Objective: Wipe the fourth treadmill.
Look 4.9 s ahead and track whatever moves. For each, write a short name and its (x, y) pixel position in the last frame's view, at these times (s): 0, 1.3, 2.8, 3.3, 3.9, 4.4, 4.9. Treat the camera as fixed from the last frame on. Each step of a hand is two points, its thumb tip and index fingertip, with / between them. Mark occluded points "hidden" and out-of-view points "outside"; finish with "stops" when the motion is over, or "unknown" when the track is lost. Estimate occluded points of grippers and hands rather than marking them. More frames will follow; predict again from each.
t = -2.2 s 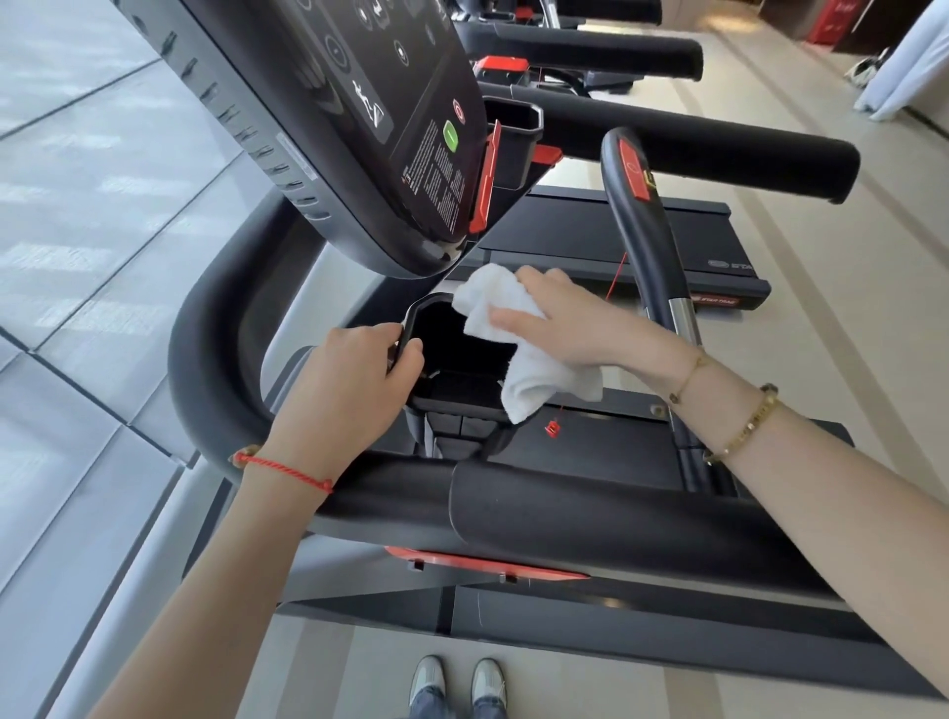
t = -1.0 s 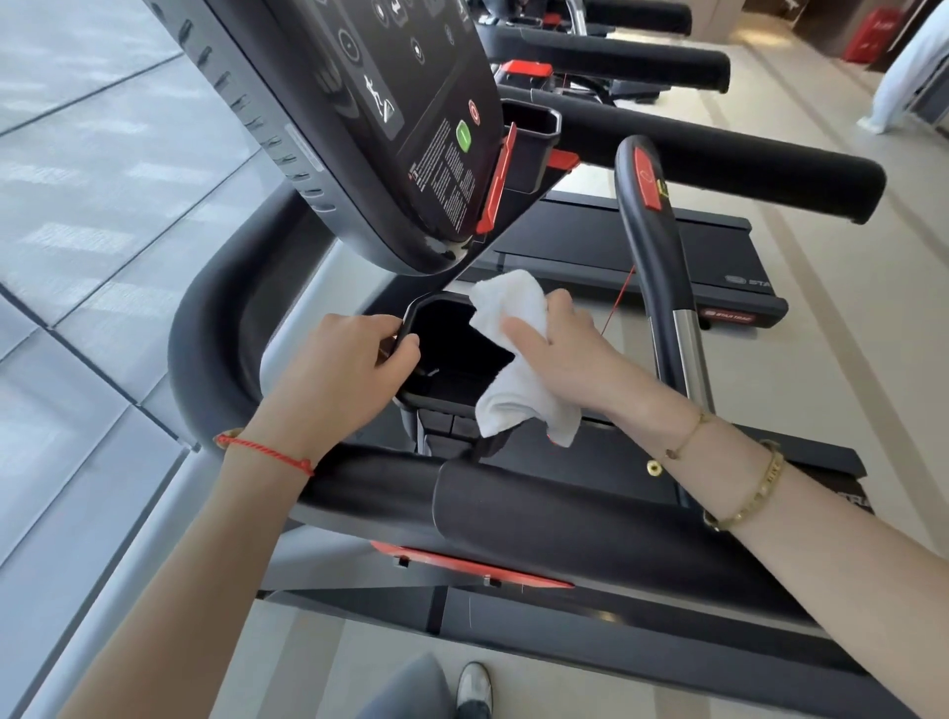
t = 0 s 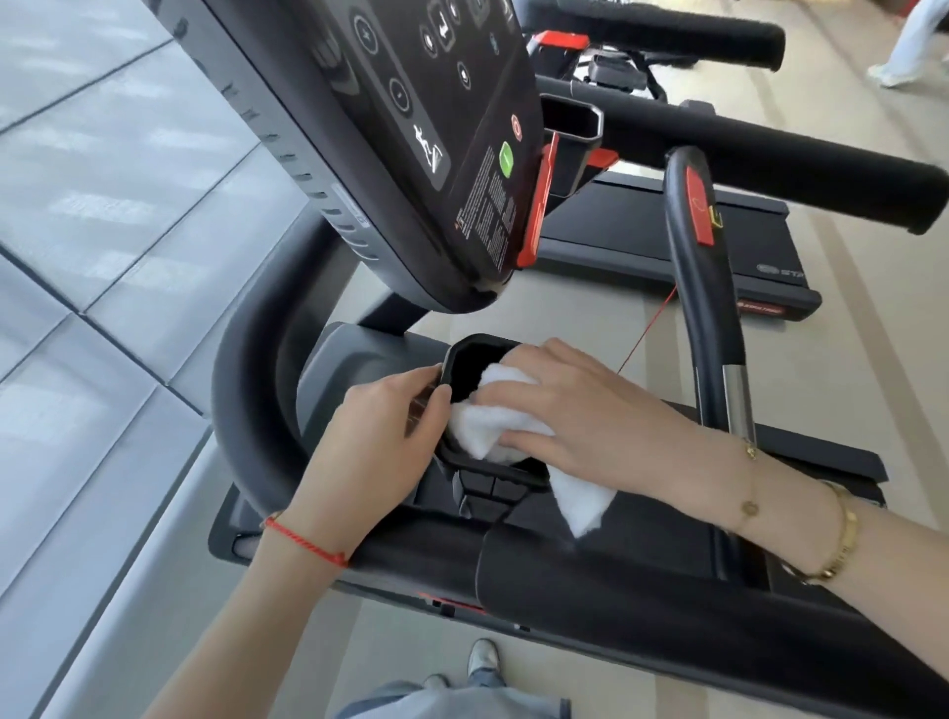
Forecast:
white cleaning cloth: (512, 430) (516, 430) (486, 442) (509, 445) (501, 448) (538, 372) (526, 370)
left hand: (443, 387)/(454, 377) (451, 385)/(458, 378) (450, 389)/(461, 370) (454, 391)/(457, 367) (452, 388)/(457, 380) (452, 391)/(441, 392) (451, 390)/(442, 393)
right hand: (497, 430)/(475, 401) (504, 430)/(468, 397) (504, 425)/(518, 425) (495, 430)/(503, 428) (506, 437)/(522, 438) (527, 373)/(522, 315) (504, 362)/(518, 327)

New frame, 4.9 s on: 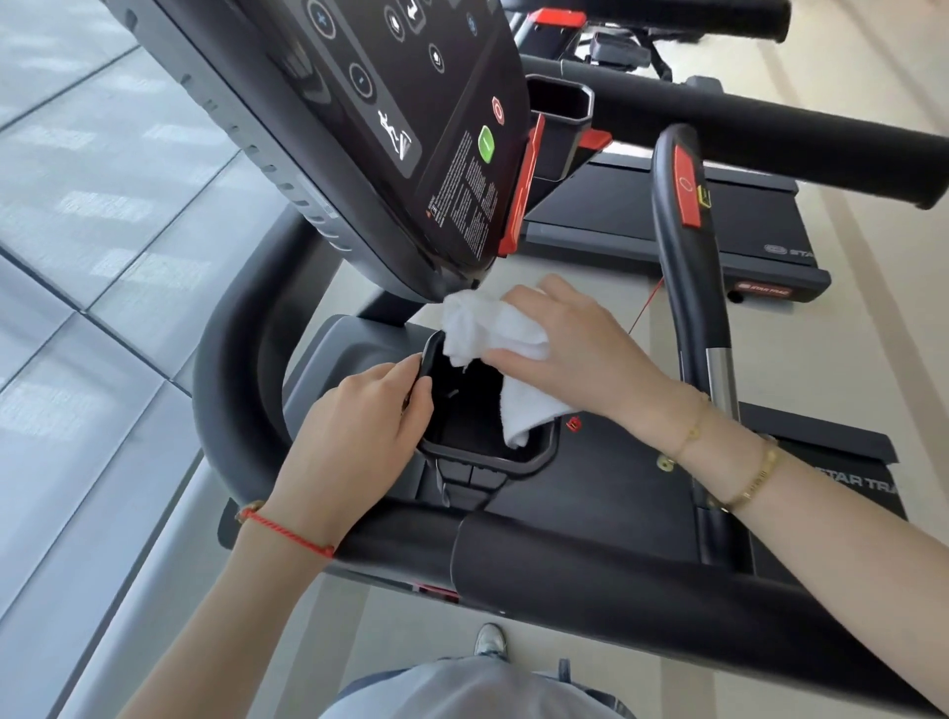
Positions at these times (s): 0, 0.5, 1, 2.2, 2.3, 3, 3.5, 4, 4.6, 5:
white cleaning cloth: (506, 356) (527, 366) (548, 383) (553, 415) (553, 416) (511, 346) (507, 352) (510, 350) (513, 353) (542, 399)
left hand: (427, 377)/(421, 381) (426, 376)/(410, 403) (424, 372)/(416, 402) (423, 374)/(402, 406) (422, 375)/(397, 411) (421, 379)/(393, 410) (424, 376)/(412, 402) (426, 378)/(424, 388) (426, 378)/(429, 382) (424, 376)/(427, 378)
right hand: (482, 348)/(497, 313) (505, 345)/(536, 331) (520, 364)/(565, 365) (526, 413)/(554, 416) (525, 414)/(553, 418) (487, 365)/(492, 320) (480, 350)/(490, 316) (477, 340)/(487, 323) (492, 345)/(510, 328) (524, 404)/(560, 373)

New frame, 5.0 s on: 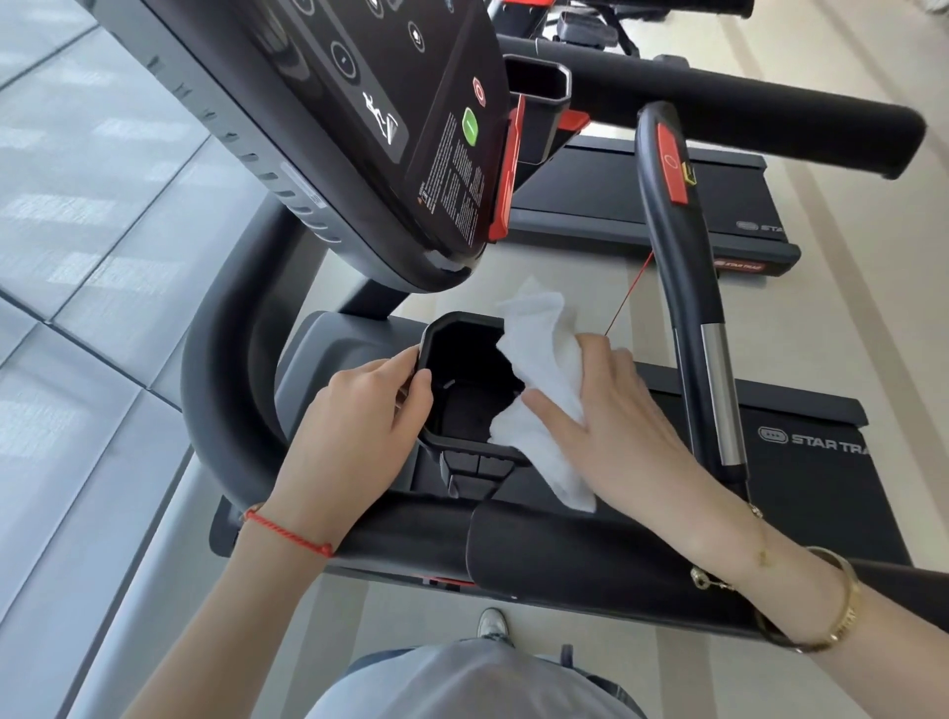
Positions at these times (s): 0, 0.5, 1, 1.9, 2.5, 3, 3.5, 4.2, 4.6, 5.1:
white cleaning cloth: (544, 385) (466, 387) (485, 387) (465, 418) (462, 402) (492, 422) (451, 466) (589, 566) (762, 581) outside
left hand: (424, 368)/(427, 370) (420, 371)/(401, 404) (425, 368)/(423, 380) (424, 370)/(435, 358) (424, 370)/(431, 349) (391, 428)/(409, 394) (353, 494)/(375, 456) (512, 557)/(530, 509) (665, 574)/(672, 532) (879, 595)/(865, 566)
right hand: (528, 392)/(560, 358) (484, 416)/(460, 367) (480, 423)/(449, 365) (477, 419)/(470, 406) (465, 408)/(453, 397) (482, 454)/(479, 395) (426, 518)/(455, 442) (582, 570)/(641, 539) (782, 585)/(822, 555) outside

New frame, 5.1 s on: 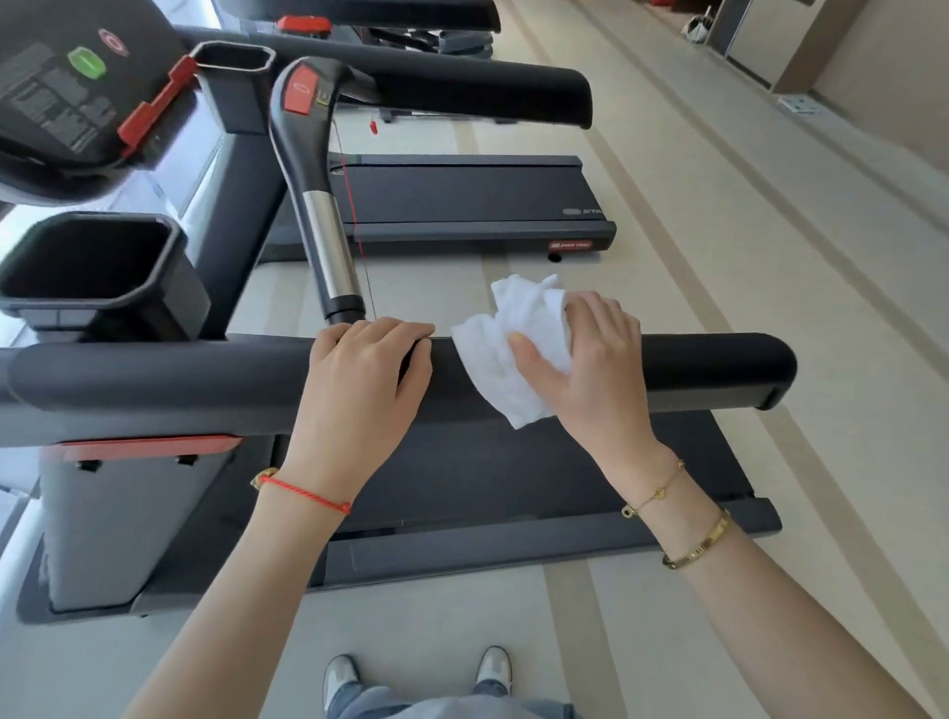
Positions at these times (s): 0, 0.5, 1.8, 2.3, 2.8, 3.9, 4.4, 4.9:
white cleaning cloth: (516, 345) (657, 344) (650, 342) (706, 340) (605, 344) (242, 361) (90, 362) (60, 362)
left hand: (417, 344)/(427, 335) (515, 337)/(518, 335) (553, 324)/(550, 336) (577, 314)/(560, 342) (487, 334)/(487, 349) (100, 330)/(133, 336) outside/(17, 342) outside
right hand: (518, 329)/(557, 326) (671, 329)/(695, 331) (656, 325)/(686, 335) (710, 324)/(733, 338) (599, 340)/(634, 335) (228, 341)/(240, 300) (73, 341)/(95, 302) (38, 344)/(65, 307)

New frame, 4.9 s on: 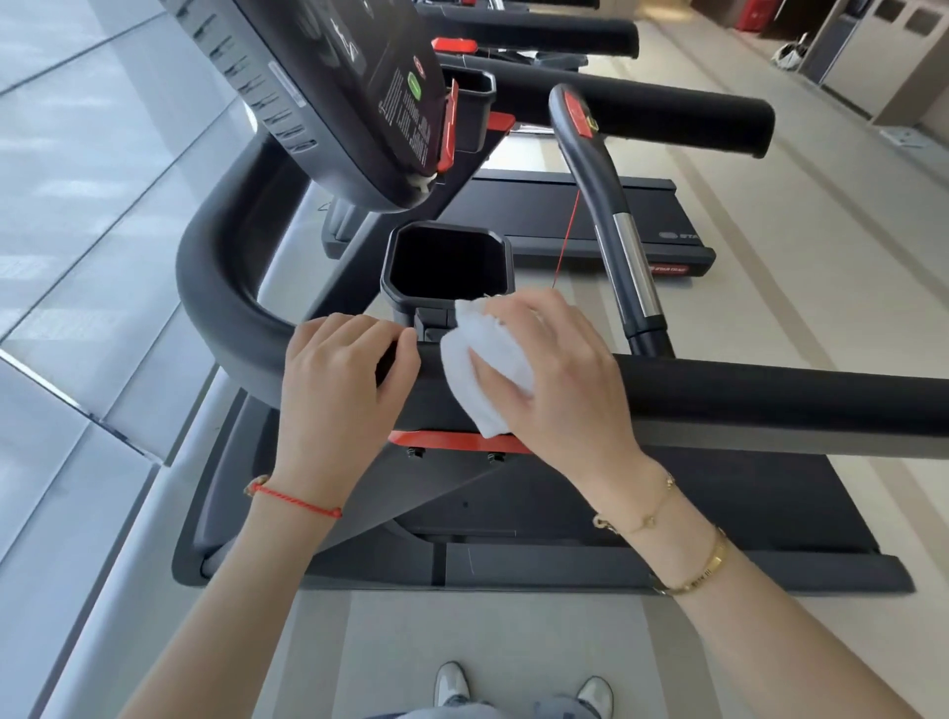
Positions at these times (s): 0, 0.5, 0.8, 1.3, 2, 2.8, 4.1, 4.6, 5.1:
white cleaning cloth: (485, 365) (503, 366) (594, 373) (684, 375) (820, 385) outside (936, 401) (814, 395) (721, 387)
left hand: (394, 326)/(395, 358) (395, 325)/(401, 355) (481, 332)/(492, 335) (591, 339)/(588, 355) (734, 346)/(716, 366) (908, 364)/(868, 387) (879, 368)/(861, 381) (723, 367)/(716, 368) (577, 356)/(578, 355)
right hand: (479, 347)/(487, 315) (504, 360)/(513, 327) (592, 346)/(600, 325) (686, 346)/(688, 329) (820, 357)/(815, 343) outside (944, 390)/outside (829, 378)/(823, 347) (733, 364)/(734, 333)

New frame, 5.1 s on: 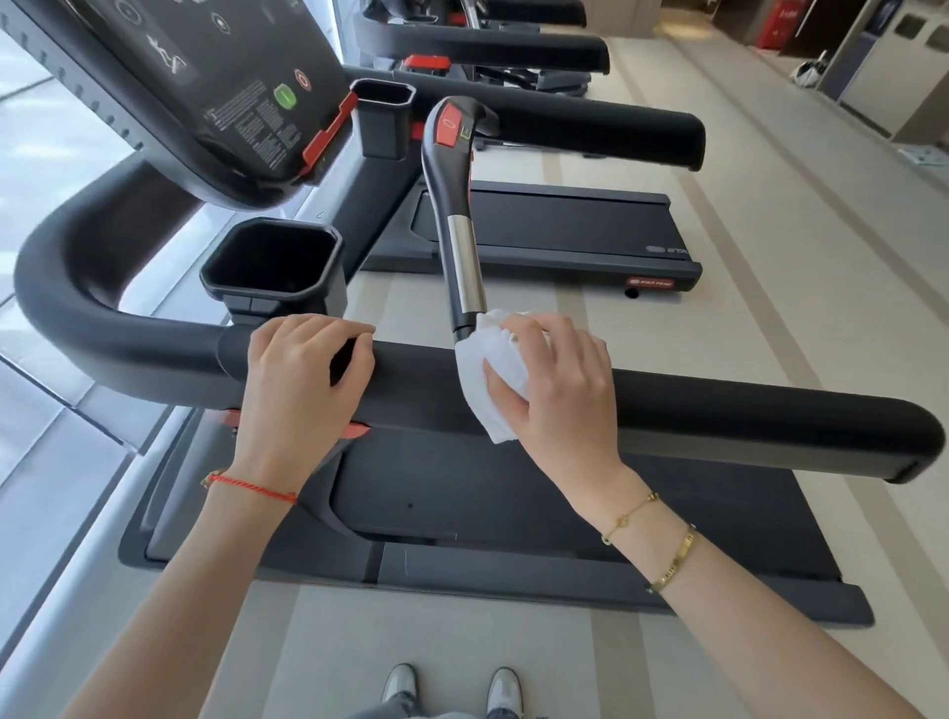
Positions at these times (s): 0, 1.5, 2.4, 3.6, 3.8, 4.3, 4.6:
white cleaning cloth: (492, 374) (336, 233) (322, 229) (284, 295) (270, 267) (291, 246) (320, 258)
left hand: (354, 339)/(366, 340) (220, 251)/(217, 234) (218, 254)/(221, 231) (200, 247)/(214, 235) (203, 248)/(214, 236) (219, 247)/(233, 231) (253, 272)/(268, 251)
right hand: (500, 352)/(509, 323) (308, 224)/(340, 197) (306, 235)/(317, 194) (283, 308)/(292, 282) (251, 284)/(260, 256) (269, 263)/(275, 205) (300, 273)/(318, 217)

